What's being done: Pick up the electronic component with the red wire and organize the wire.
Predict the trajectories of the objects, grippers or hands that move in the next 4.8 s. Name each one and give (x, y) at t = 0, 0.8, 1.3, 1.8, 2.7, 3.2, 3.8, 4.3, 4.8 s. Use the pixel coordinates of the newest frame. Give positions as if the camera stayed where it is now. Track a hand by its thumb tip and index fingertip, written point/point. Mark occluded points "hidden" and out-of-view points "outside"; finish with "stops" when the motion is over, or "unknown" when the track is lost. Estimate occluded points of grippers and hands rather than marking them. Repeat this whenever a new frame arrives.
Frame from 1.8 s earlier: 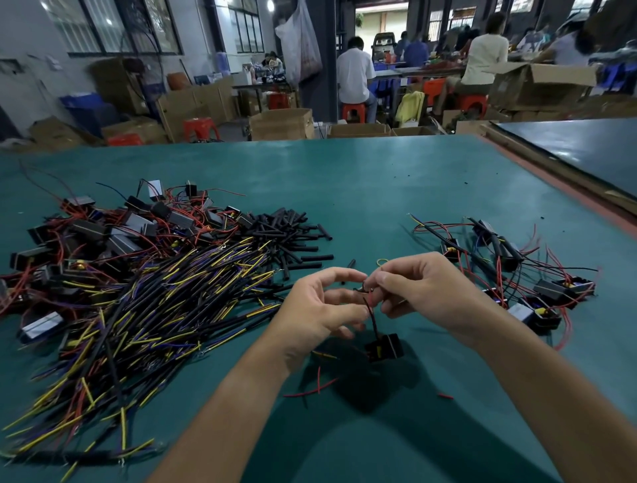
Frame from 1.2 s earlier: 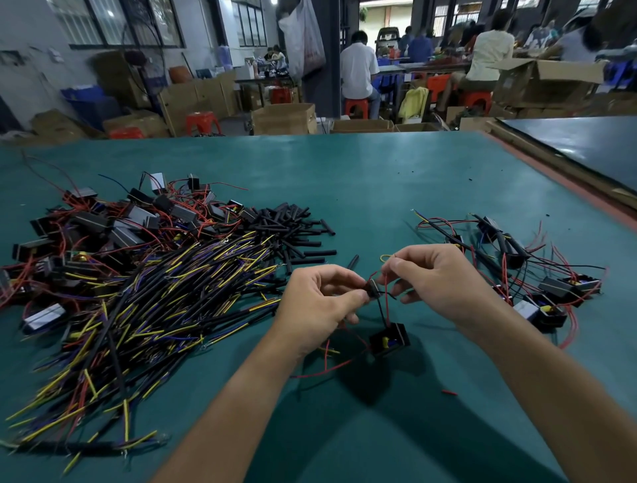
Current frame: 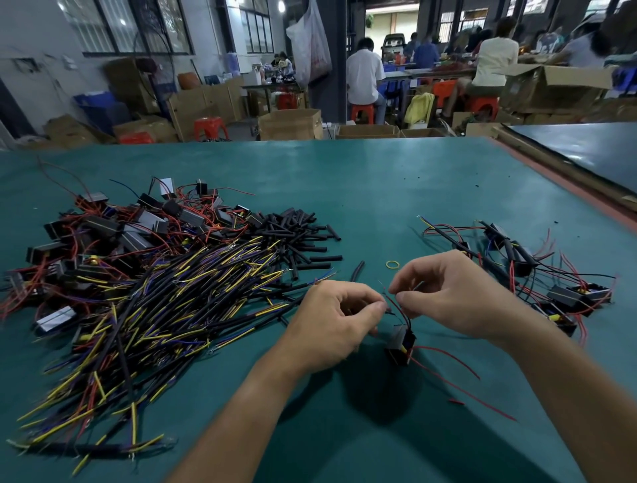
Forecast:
black box component with long red wires: (401, 345) (401, 345) (399, 345) (404, 348) (401, 345) (403, 360) (401, 348) stops
left hand: (383, 304)/(388, 315) (382, 303)/(371, 320) (379, 291)/(383, 320) (391, 320)/(397, 333) (390, 301)/(393, 306) (387, 308)/(389, 319) (339, 275)/(336, 265) (304, 257)/(308, 256) (343, 246)/(342, 246)
right hand: (395, 296)/(392, 298) (388, 292)/(400, 302) (380, 301)/(390, 307) (380, 307)/(393, 308) (389, 291)/(397, 311) (389, 317)/(393, 316) (399, 292)/(408, 301) (389, 289)/(400, 297) (402, 290)/(410, 291)

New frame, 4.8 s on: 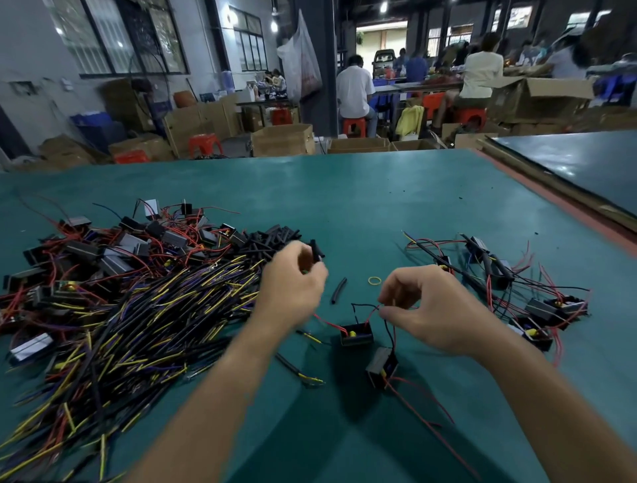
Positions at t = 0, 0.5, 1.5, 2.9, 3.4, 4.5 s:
black box component with long red wires: (381, 367) (380, 368) (378, 368) (374, 362) (370, 371) (368, 378)
black box component with red and black wires: (356, 335) hidden hidden hidden (379, 347) (380, 355)
short black sleeve tube: (315, 252) (375, 318) (358, 310) (392, 309) (393, 285) (399, 283)
left hand: (320, 266)/(319, 266) (405, 343)/(371, 319) (382, 327)/(376, 332) (382, 313)/(382, 322) (381, 313)/(381, 334) (391, 324)/(398, 345)
right hand: (378, 310)/(385, 311) (384, 321)/(382, 323) (353, 316)/(355, 316) (370, 294)/(383, 311) (384, 265)/(389, 282) (393, 252)/(388, 273)

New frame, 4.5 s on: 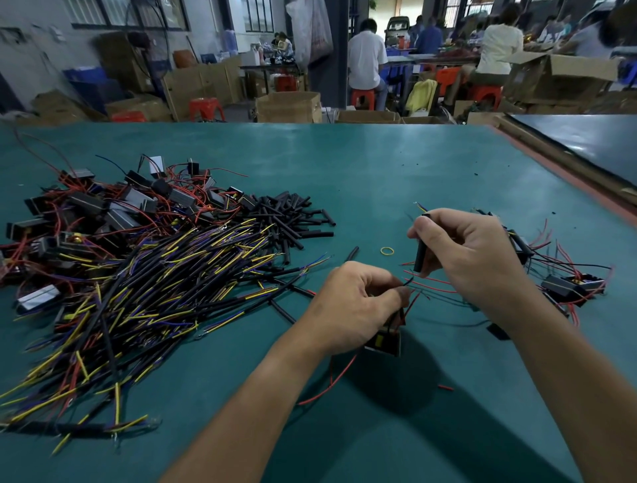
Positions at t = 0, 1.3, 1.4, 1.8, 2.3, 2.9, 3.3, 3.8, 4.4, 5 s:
black box component with long red wires: (384, 341) (383, 331) (382, 330) (383, 324) (391, 329) (394, 327) (392, 323) (388, 318) (388, 312) (389, 306)
black box component with red and black wires: (397, 319) (393, 311) (393, 310) (393, 305) hidden hidden hidden hidden hidden hidden
short black sleeve tube: (421, 249) (412, 246) (412, 246) (409, 248) (405, 259) (403, 266) (401, 264) (396, 269) (390, 275) (394, 267)
left hand: (410, 290)/(417, 309) (395, 280)/(397, 294) (393, 281)/(397, 294) (394, 273)/(395, 291) (396, 303)/(381, 271) (409, 310)/(398, 291) (408, 305)/(394, 302) (398, 298)/(391, 307) (390, 310)/(381, 303) (391, 293)/(383, 296)
right hand: (416, 217)/(411, 238) (407, 225)/(413, 244) (407, 224)/(413, 242) (403, 231)/(409, 246) (397, 244)/(405, 257) (391, 255)/(400, 267) (392, 252)/(400, 261) (386, 259)/(395, 266) (380, 268)/(391, 275) (386, 259)/(395, 266)

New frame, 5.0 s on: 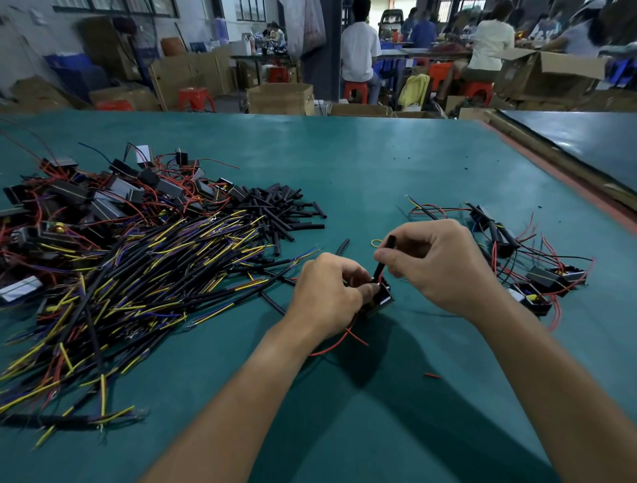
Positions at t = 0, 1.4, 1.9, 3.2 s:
left hand: (380, 284)/(372, 287) (381, 287)/(354, 259) (386, 277)/(377, 278) (381, 273)/(376, 274)
right hand: (375, 250)/(384, 256) (374, 258)/(384, 269) (374, 248)/(384, 260) (372, 254)/(382, 260)

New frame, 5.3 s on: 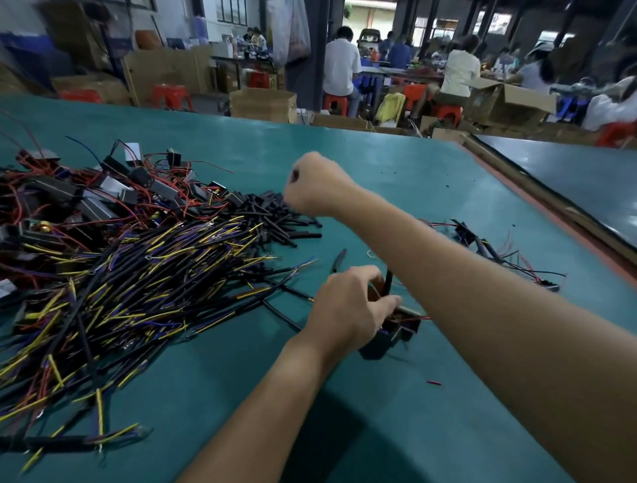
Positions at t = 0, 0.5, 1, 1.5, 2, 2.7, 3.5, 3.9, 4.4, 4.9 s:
black box component with long red wires: (376, 345) (387, 331) (392, 331) (386, 337) (382, 341) (366, 338) stops
black box component with red and black wires: (403, 323) (406, 319) (406, 306) (410, 328) (405, 329) (393, 327) (393, 330) (392, 329) (396, 333) (399, 332)
short black sleeve tube: (388, 282) (380, 283) (394, 287) (384, 290) (376, 290) (363, 279) (359, 281) (358, 280) (365, 282) (373, 287)
short black sleeve tube: (295, 176) (446, 289) (456, 284) (456, 279) (449, 269) (436, 275) (420, 256) (416, 258) (409, 264) (412, 269)
left hand: (394, 289)/(376, 306) (392, 304)/(380, 299) (417, 309)/(409, 292) (406, 303)/(412, 302) (418, 295)/(416, 298) (393, 277)/(397, 284) (388, 271)/(385, 280) (387, 271)/(387, 279) (399, 282)/(391, 281) (403, 311)/(390, 289)
right hand: (297, 188)/(305, 195) (423, 312)/(427, 312) (416, 296)/(432, 309) (415, 292)/(429, 306) (409, 271)/(416, 285) (401, 277)/(410, 299) (430, 230)/(418, 250) (426, 235)/(415, 252) (414, 243)/(411, 260) (413, 245)/(414, 269)

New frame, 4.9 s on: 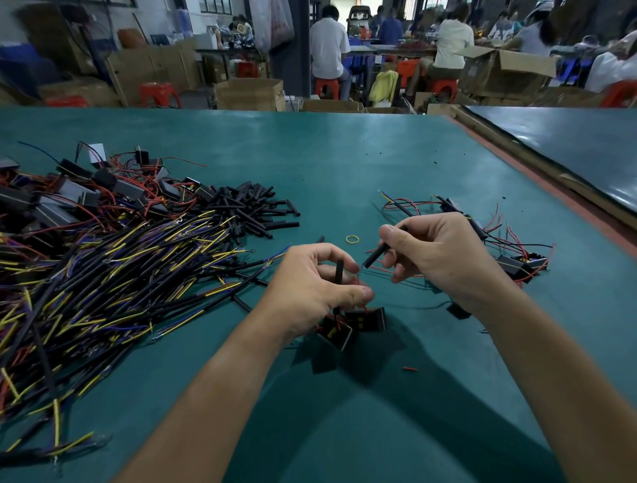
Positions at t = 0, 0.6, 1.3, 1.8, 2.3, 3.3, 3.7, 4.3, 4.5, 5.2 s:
black box component with long red wires: (335, 332) (340, 334) (338, 327) (342, 325) (344, 327) (345, 334) (341, 326) (341, 327) (341, 328) (334, 317)
black box component with red and black wires: (367, 320) (370, 320) (371, 320) (377, 312) (378, 311) (381, 322) (376, 317) (371, 317) (371, 318) (353, 287)
short black sleeve tube: (338, 274) (344, 274) (347, 273) (350, 273) (361, 274) (356, 276) (347, 270) (345, 270) (345, 272) (312, 257)
short black sleeve tube: (379, 252) (381, 250) (379, 261) (380, 257) (382, 259) (376, 268) (364, 263) (364, 263) (373, 263) (326, 246)
left hand: (371, 297)/(356, 274) (378, 298)/(353, 276) (371, 305)/(353, 281) (364, 308)/(350, 282) (373, 300)/(374, 296) (374, 301)/(371, 292) (366, 291)/(362, 282) (364, 286)/(361, 285) (367, 282)/(365, 283) (334, 264)/(329, 272)
right hand: (379, 227)/(381, 252) (375, 230)/(379, 251) (367, 243)/(376, 264) (368, 241)/(375, 262) (368, 240)/(375, 260) (364, 273)/(375, 283) (359, 303)/(364, 307) (358, 302)/(360, 305) (356, 302)/(372, 309) (327, 289)/(342, 283)

